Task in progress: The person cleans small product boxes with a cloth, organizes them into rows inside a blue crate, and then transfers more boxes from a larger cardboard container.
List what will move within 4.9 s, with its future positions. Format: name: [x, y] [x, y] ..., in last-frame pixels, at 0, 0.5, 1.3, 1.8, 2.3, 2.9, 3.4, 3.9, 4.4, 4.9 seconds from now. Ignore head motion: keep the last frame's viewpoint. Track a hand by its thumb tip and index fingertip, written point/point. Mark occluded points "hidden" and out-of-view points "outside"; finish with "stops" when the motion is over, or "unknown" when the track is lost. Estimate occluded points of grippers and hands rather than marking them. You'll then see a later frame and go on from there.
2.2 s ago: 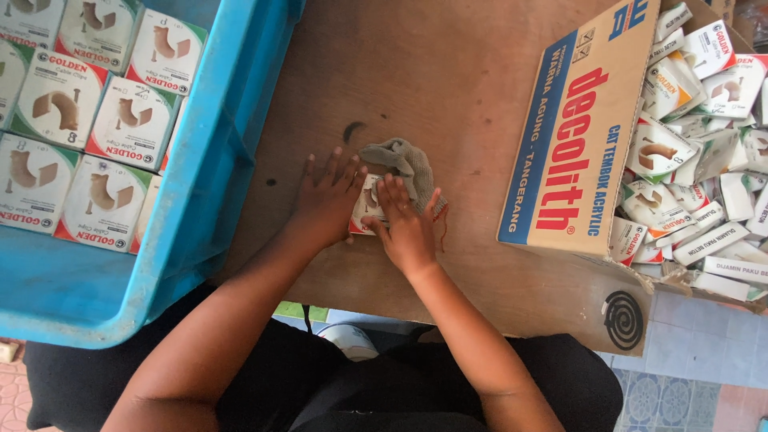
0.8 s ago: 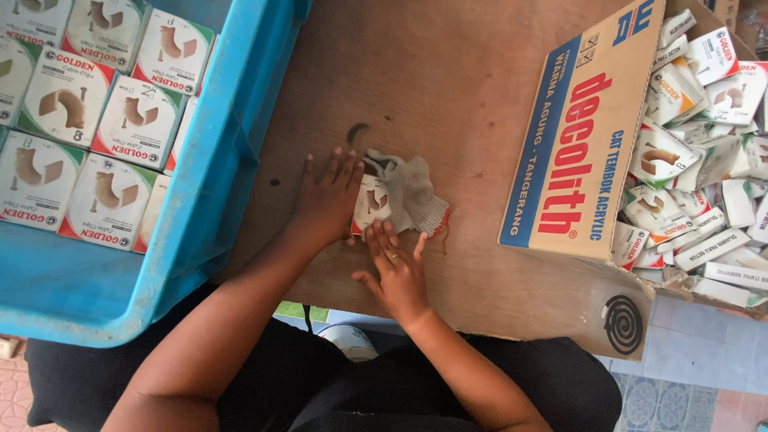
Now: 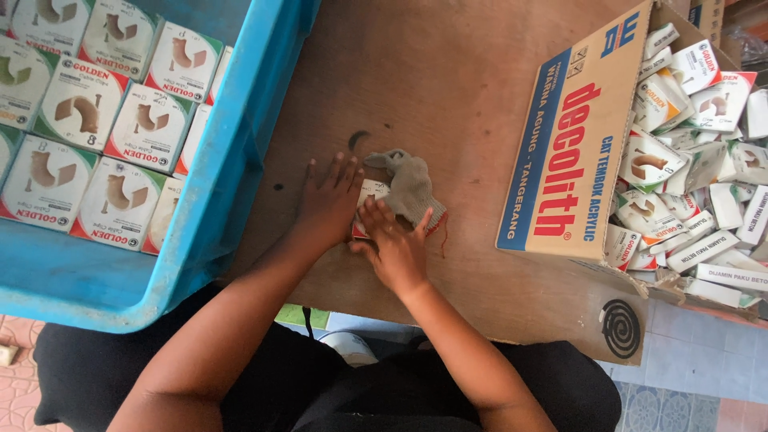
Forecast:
right hand: [347, 246]/[358, 207] [347, 233]/[360, 197] [350, 216]/[366, 182] [348, 227]/[363, 188] [369, 212]/[382, 180] [367, 243]/[380, 206] [357, 274]/[374, 232] [347, 279]/[357, 233] [349, 250]/[360, 215] [357, 220]/[368, 184]

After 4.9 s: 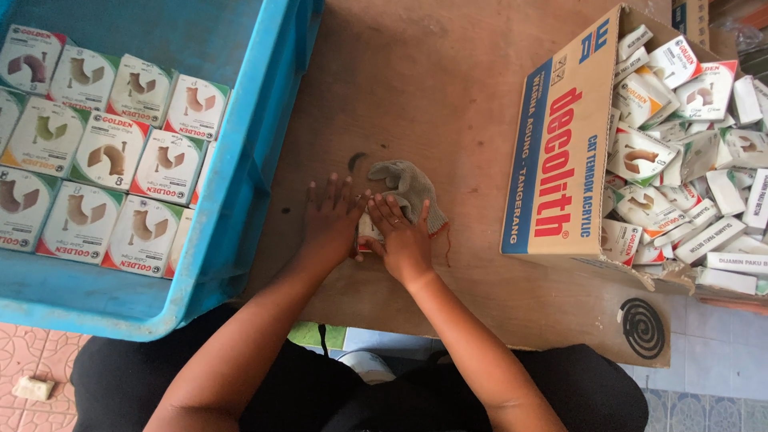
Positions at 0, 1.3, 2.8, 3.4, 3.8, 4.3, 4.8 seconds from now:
grey knit glove with red cuff: [410, 192] [408, 209] [408, 209] [411, 192] [415, 193] [414, 188] [408, 185]
left hand: [363, 259]/[367, 191] [363, 260]/[367, 194] [366, 262]/[365, 195] [365, 242]/[363, 193] [364, 250]/[359, 188] [360, 259]/[363, 191] [362, 261]/[365, 192]
right hand: [359, 236]/[368, 202] [359, 287]/[371, 245] [366, 273]/[377, 240] [358, 234]/[366, 204] [355, 236]/[364, 203] [370, 233]/[380, 205] [383, 210]/[388, 185]

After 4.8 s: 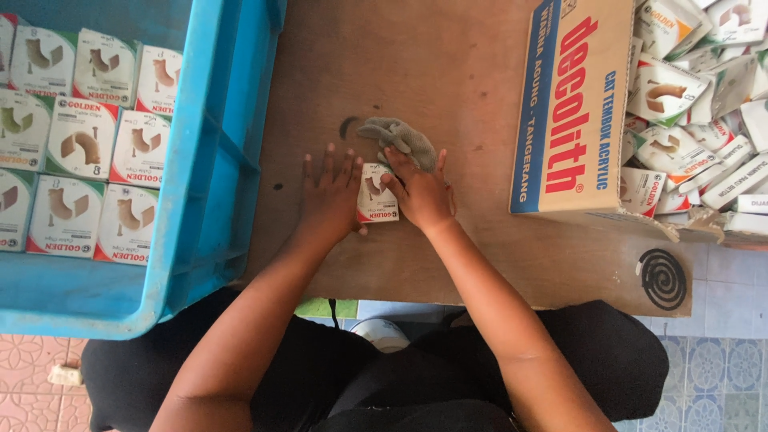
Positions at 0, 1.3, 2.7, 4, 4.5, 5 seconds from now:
small white Golden cable clip box: [377, 193] [380, 195] [386, 196] [367, 205] [366, 188] [365, 192]
left hand: [364, 231]/[361, 158] [357, 228]/[366, 164] [378, 193]/[389, 185] [370, 227]/[370, 213] [364, 218]/[371, 195] [361, 220]/[368, 181]
right hand: [381, 177]/[386, 149] [383, 227]/[375, 162] [391, 179]/[388, 177] [381, 236]/[378, 235] [380, 215]/[377, 214] [389, 160]/[380, 151]

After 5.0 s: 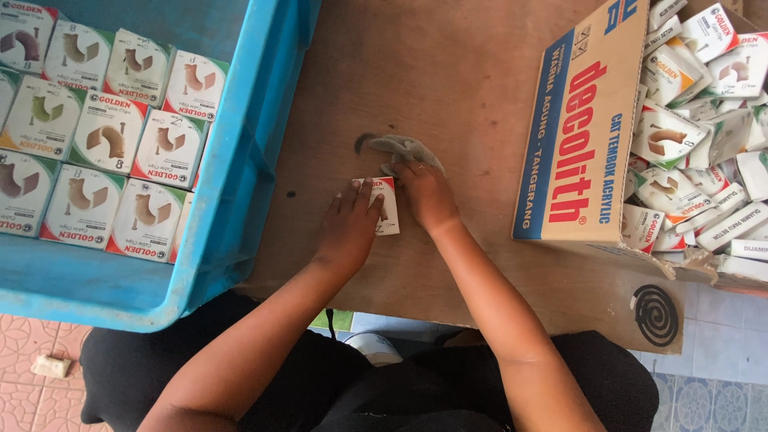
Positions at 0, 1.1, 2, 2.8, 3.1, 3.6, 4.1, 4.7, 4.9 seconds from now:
grey knit glove with red cuff: [412, 157] [422, 177] [427, 186] [435, 192] [433, 189] [429, 189] [422, 199] [420, 199] [421, 181]
left hand: [369, 233]/[379, 196] [368, 231]/[374, 184] [370, 235]/[377, 178] [366, 239]/[381, 180] [366, 235]/[383, 180] [361, 235]/[374, 170] [365, 238]/[370, 168] [363, 240]/[367, 161] [362, 231]/[366, 162]
right hand: [401, 178]/[393, 168] [371, 219]/[379, 185] [371, 240]/[382, 197] [358, 261]/[374, 214] [353, 245]/[367, 200] [358, 247]/[370, 199] [359, 281]/[371, 230] [358, 269]/[365, 225] [353, 223]/[362, 184]

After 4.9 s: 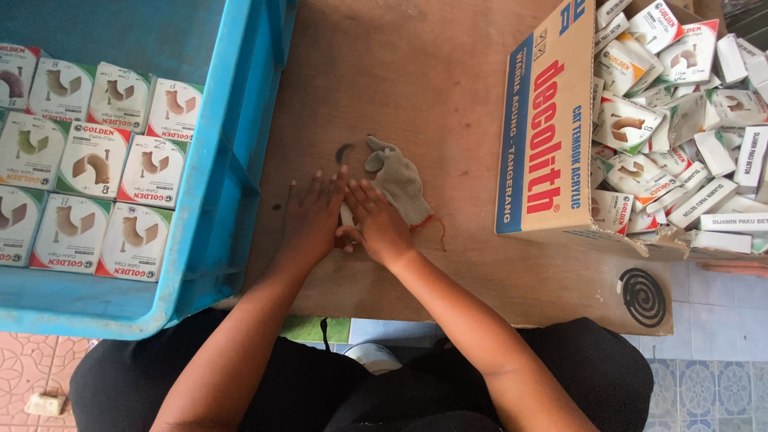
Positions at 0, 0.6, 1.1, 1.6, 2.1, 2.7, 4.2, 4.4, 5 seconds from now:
grey knit glove with red cuff: [398, 182] [397, 183] [399, 184] [399, 185] [399, 193] [398, 198] [398, 193] [399, 184] [396, 198]
left hand: [346, 236]/[345, 169] [346, 244]/[345, 167] [348, 243]/[348, 167] [351, 245]/[347, 168] [349, 247]/[347, 169] [350, 254]/[346, 172] [355, 247]/[347, 173] [354, 253]/[349, 173] [347, 251]/[337, 168]
right hand: [338, 229]/[344, 191] [335, 241]/[341, 197] [340, 235]/[343, 197] [342, 231]/[349, 192] [336, 250]/[344, 207] [337, 263]/[347, 223] [349, 244]/[353, 214] [350, 216]/[358, 187] [344, 260]/[348, 227]

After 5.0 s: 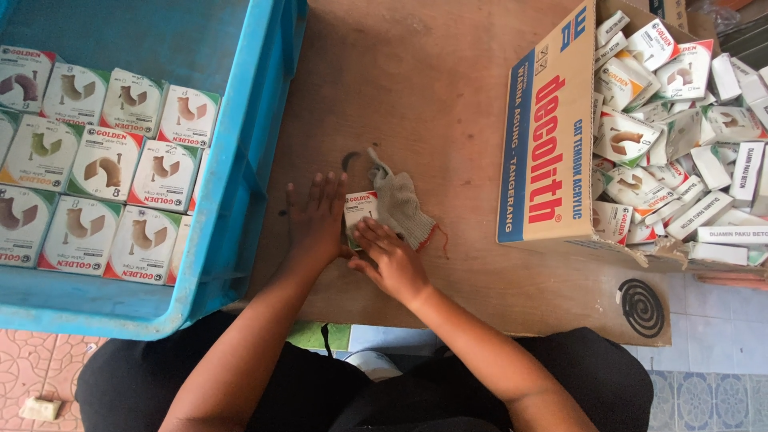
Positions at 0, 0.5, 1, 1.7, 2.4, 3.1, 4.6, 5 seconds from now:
grey knit glove with red cuff: [401, 205] [397, 203] [396, 208] [399, 191] [399, 189] [401, 195] [400, 202] [400, 195]
right hand: [348, 265]/[353, 233] [349, 260]/[345, 232] [362, 261]/[357, 249] [356, 223]/[361, 198] [357, 224]/[365, 193] [355, 236]/[366, 203] [349, 260]/[350, 223] [349, 231]/[346, 207]

